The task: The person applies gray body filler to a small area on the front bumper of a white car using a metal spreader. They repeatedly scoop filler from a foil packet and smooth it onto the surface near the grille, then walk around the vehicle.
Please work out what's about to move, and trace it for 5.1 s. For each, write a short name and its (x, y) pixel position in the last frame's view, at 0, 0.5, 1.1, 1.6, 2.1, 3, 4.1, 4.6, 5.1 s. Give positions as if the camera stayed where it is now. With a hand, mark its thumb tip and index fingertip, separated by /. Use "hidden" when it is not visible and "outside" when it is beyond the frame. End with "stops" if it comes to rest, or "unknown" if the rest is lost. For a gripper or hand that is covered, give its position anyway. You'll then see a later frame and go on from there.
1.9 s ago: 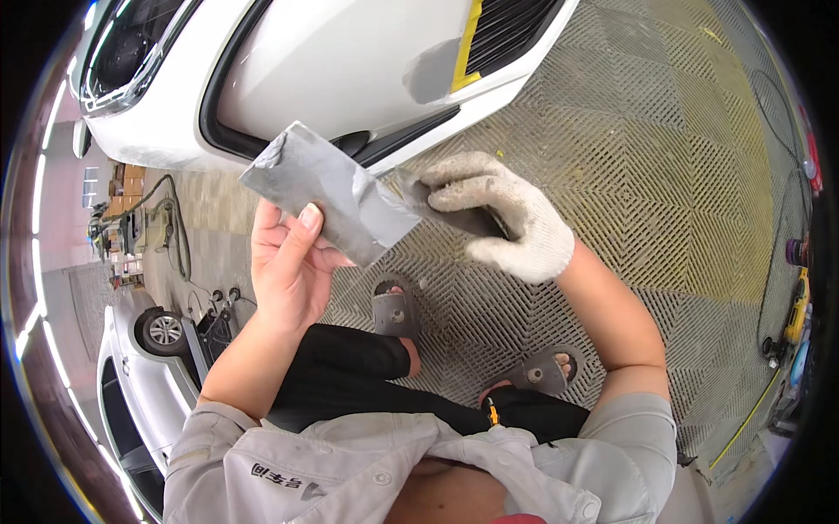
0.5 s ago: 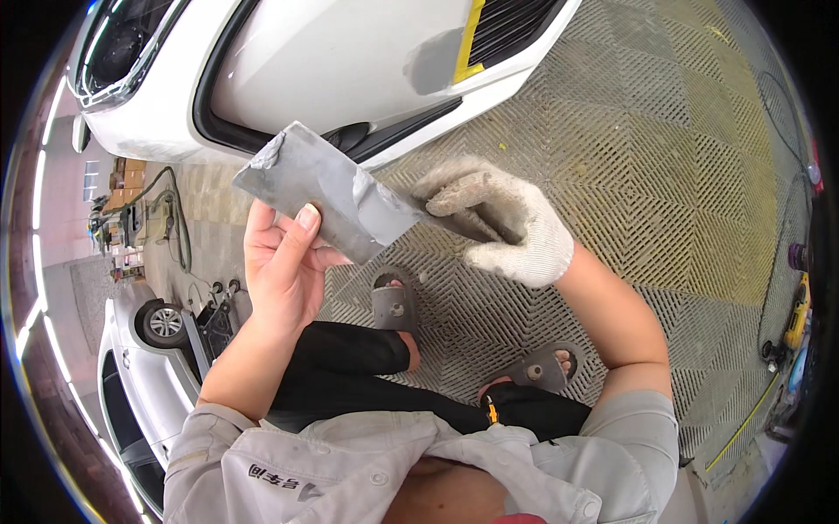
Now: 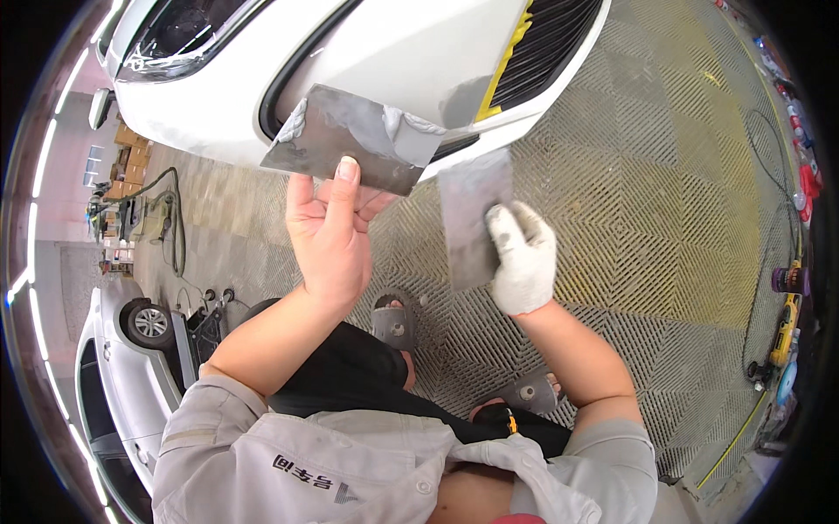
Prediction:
wide metal filler plate: (357, 140) (415, 163) (407, 156) (421, 133) (507, 237) (416, 245) (366, 275) (351, 265) (350, 269)
narrow metal spreader: (475, 219) (492, 202) (515, 181) (497, 213) (606, 244) (551, 167) (502, 111) (491, 111) (487, 110)
left hand: (344, 173)/(338, 152) (409, 182)/(411, 154) (390, 162)/(393, 137) (415, 152)/(407, 115) (494, 243)/(502, 219) (394, 264)/(397, 238) (353, 294)/(321, 263) (332, 286)/(303, 254) (327, 293)/(297, 258)
right hand: (495, 211)/(482, 209) (517, 189)/(506, 186) (511, 210)/(505, 171) (508, 241)/(497, 215) (605, 272)/(602, 235) (576, 201)/(545, 155) (518, 127)/(492, 118) (506, 118)/(483, 112) (507, 117)/(478, 118)

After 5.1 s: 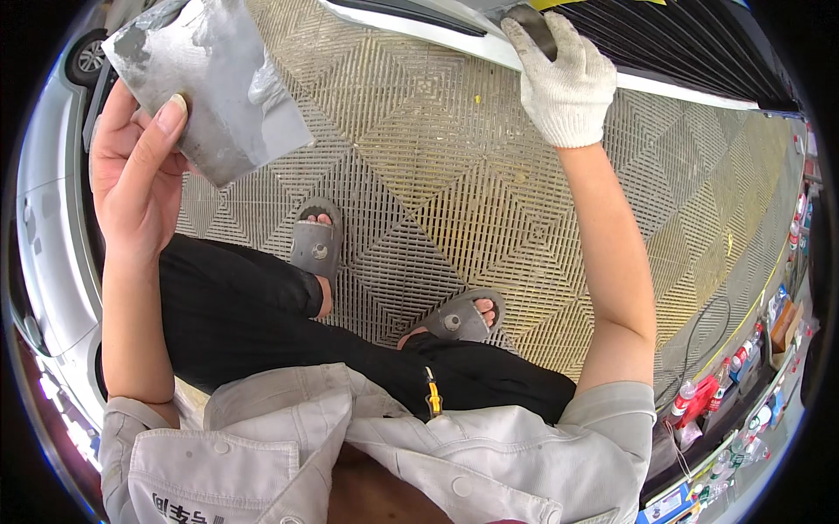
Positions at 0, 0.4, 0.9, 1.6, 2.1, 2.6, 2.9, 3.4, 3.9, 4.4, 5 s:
narrow metal spreader: (526, 26) (527, 32) (536, 31) (538, 27) (537, 23) (538, 26) (540, 23) (545, 25) (549, 25) (559, 23) (565, 21)
right hand: (539, 51)/(508, 22) (538, 57)/(508, 27) (545, 53)/(517, 25) (544, 47)/(517, 20) (546, 45)/(523, 17) (548, 48)/(525, 21) (547, 43)/(527, 17) (547, 41)/(532, 19) (552, 40)/(538, 17) (561, 42)/(544, 15) (568, 39)/(547, 12)

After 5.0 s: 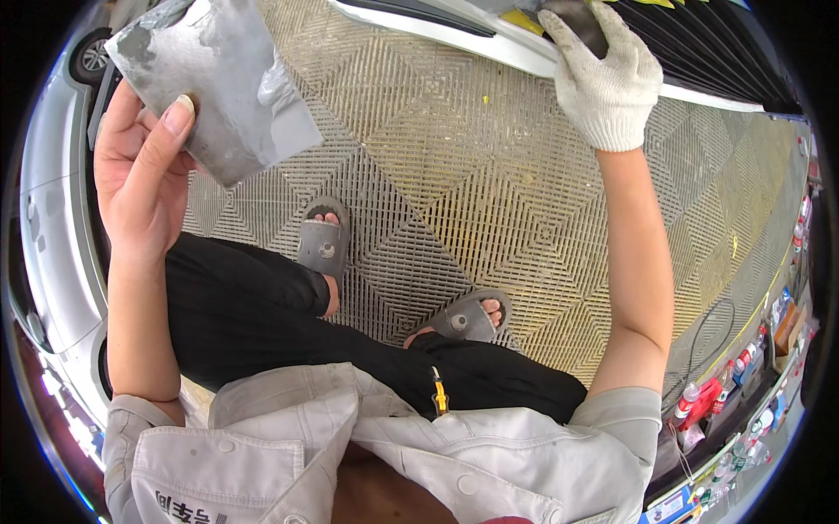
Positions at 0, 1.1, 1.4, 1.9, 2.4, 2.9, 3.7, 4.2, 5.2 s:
narrow metal spreader: (574, 24) (571, 26) (570, 25) (570, 30) (556, 27) (553, 27) (541, 27) stops
left hand: (169, 104)/(172, 46) (164, 110)/(165, 49) (163, 111)/(164, 51) (160, 116)/(165, 52) (160, 113)/(166, 51) (157, 115)/(164, 53) stops
right hand: (577, 41)/(557, 14) (574, 48)/(552, 15) (577, 56)/(554, 18) (573, 54)/(555, 23) (554, 35)/(548, 21) (558, 41)/(545, 21) (547, 41)/(528, 17) (551, 55)/(522, 26) (550, 54)/(530, 24)

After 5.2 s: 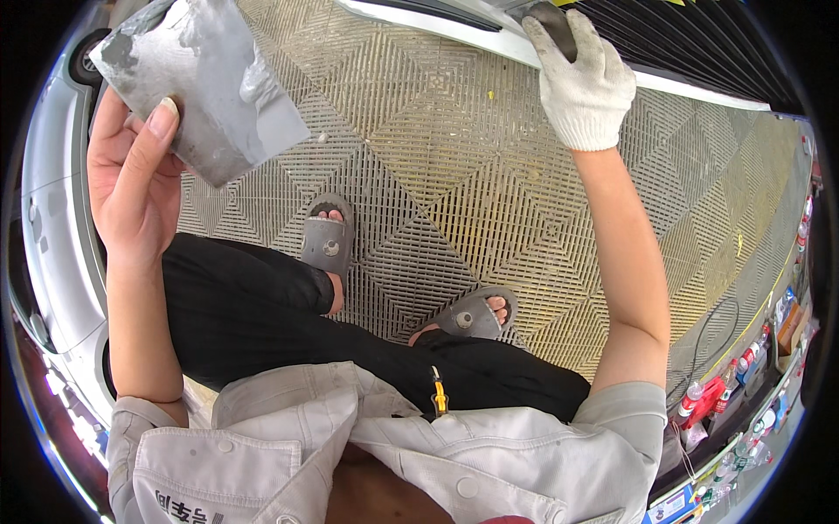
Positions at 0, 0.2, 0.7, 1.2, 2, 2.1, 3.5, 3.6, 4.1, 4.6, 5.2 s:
wide metal filler plate: (201, 85) (199, 85) (200, 85) (207, 87) (253, 69) stops
narrow metal spreader: (547, 26) (541, 29) (538, 25) (540, 36) (565, 37) (564, 35) (552, 27) (555, 31) (567, 23) (567, 20) (578, 31)
left hand: (152, 118)/(159, 56) (149, 121)/(158, 58) (150, 123)/(158, 56) (166, 116)/(172, 57) (210, 95)/(224, 42) (212, 96)/(225, 43) (201, 98)/(221, 45) (199, 98)/(220, 45) (201, 96)/(221, 48) (201, 97)/(220, 46) (208, 99)/(226, 50)
right hand: (557, 50)/(537, 19) (553, 51)/(532, 22) (545, 45)/(529, 18) (535, 66)/(513, 33) (562, 59)/(541, 27) (564, 57)/(543, 26) (560, 40)/(546, 18) (563, 48)/(541, 20) (563, 30)/(558, 12) (561, 24)/(578, 8) (562, 56)/(555, 22)

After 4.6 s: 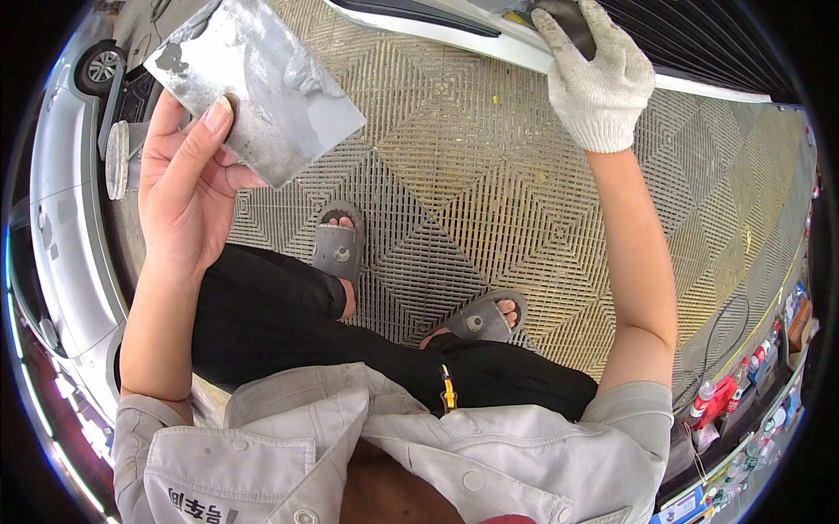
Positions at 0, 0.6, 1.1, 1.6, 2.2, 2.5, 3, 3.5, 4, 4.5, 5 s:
wide metal filler plate: (256, 89) (257, 89) (324, 63) (318, 4) (279, 21) (291, 22) (316, 23) (310, 32) (302, 28) (315, 31) (301, 35)
narrow metal spreader: (562, 22) (574, 32) (466, 133) (583, 57) (572, 40) (564, 43) (468, 74) (593, 40) (522, 38) (453, 63) (568, 42)
left hand: (210, 112)/(226, 62) (218, 113)/(233, 65) (285, 79)/(295, 28) (264, 22)/outside (226, 50)/outside (244, 49)/(260, 2) (279, 41)/outside (270, 45)/(288, 2) (259, 53)/outside (278, 46)/(292, 5) (256, 53)/outside
right hand: (557, 27)/(572, 9) (560, 58)/(550, 24) (454, 190)/(448, 102) (534, 70)/(599, 57) (523, 49)/(587, 25) (517, 51)/(580, 28) (439, 141)/(473, 60) (544, 49)/(604, 45) (485, 51)/(532, 43) (420, 114)/(454, 72) (534, 59)/(577, 48)

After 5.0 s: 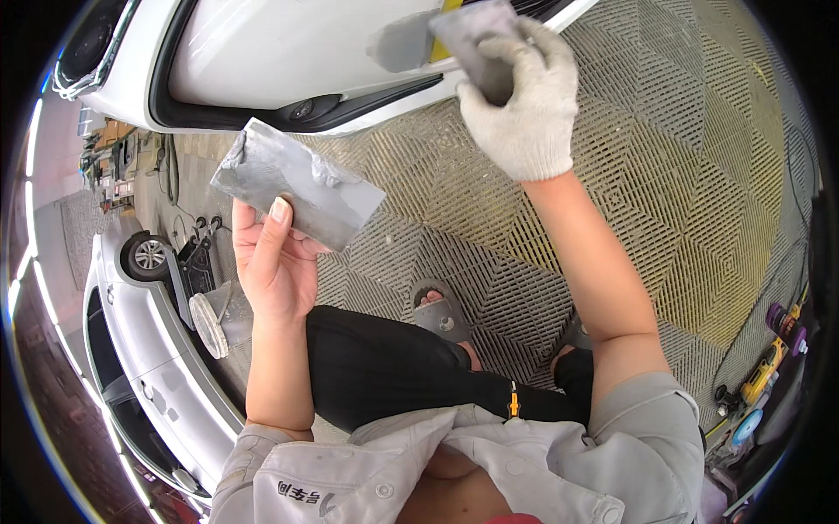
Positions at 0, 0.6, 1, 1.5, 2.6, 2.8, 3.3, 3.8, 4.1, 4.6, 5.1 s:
wide metal filler plate: (296, 185) (283, 192) (301, 192) (308, 206) (286, 234) (285, 235) (292, 228) (300, 227) (301, 228) (295, 232) (300, 225)
narrow metal spreader: (480, 47) (443, 83) (423, 172) (493, 33) (480, 42) (465, 54) (449, 98) (442, 93) (472, 39) (447, 92) (447, 139)
left hand: (274, 214)/(265, 164) (259, 223)/(248, 169) (280, 222)/(271, 181) (283, 242)/(269, 190) (270, 282)/(248, 218) (267, 283)/(246, 219) (274, 268)/(257, 216) (284, 262)/(264, 206) (284, 264)/(266, 209) (277, 265)/(261, 216) (281, 263)/(261, 196)
right hand: (471, 81)/(488, 47) (442, 107)/(448, 85) (435, 221)/(414, 168) (488, 62)/(503, 27) (468, 67)/(486, 32) (450, 85)/(466, 47) (450, 126)/(456, 95) (454, 129)/(452, 97) (456, 72)/(474, 38) (453, 120)/(456, 97) (460, 158)/(442, 142)

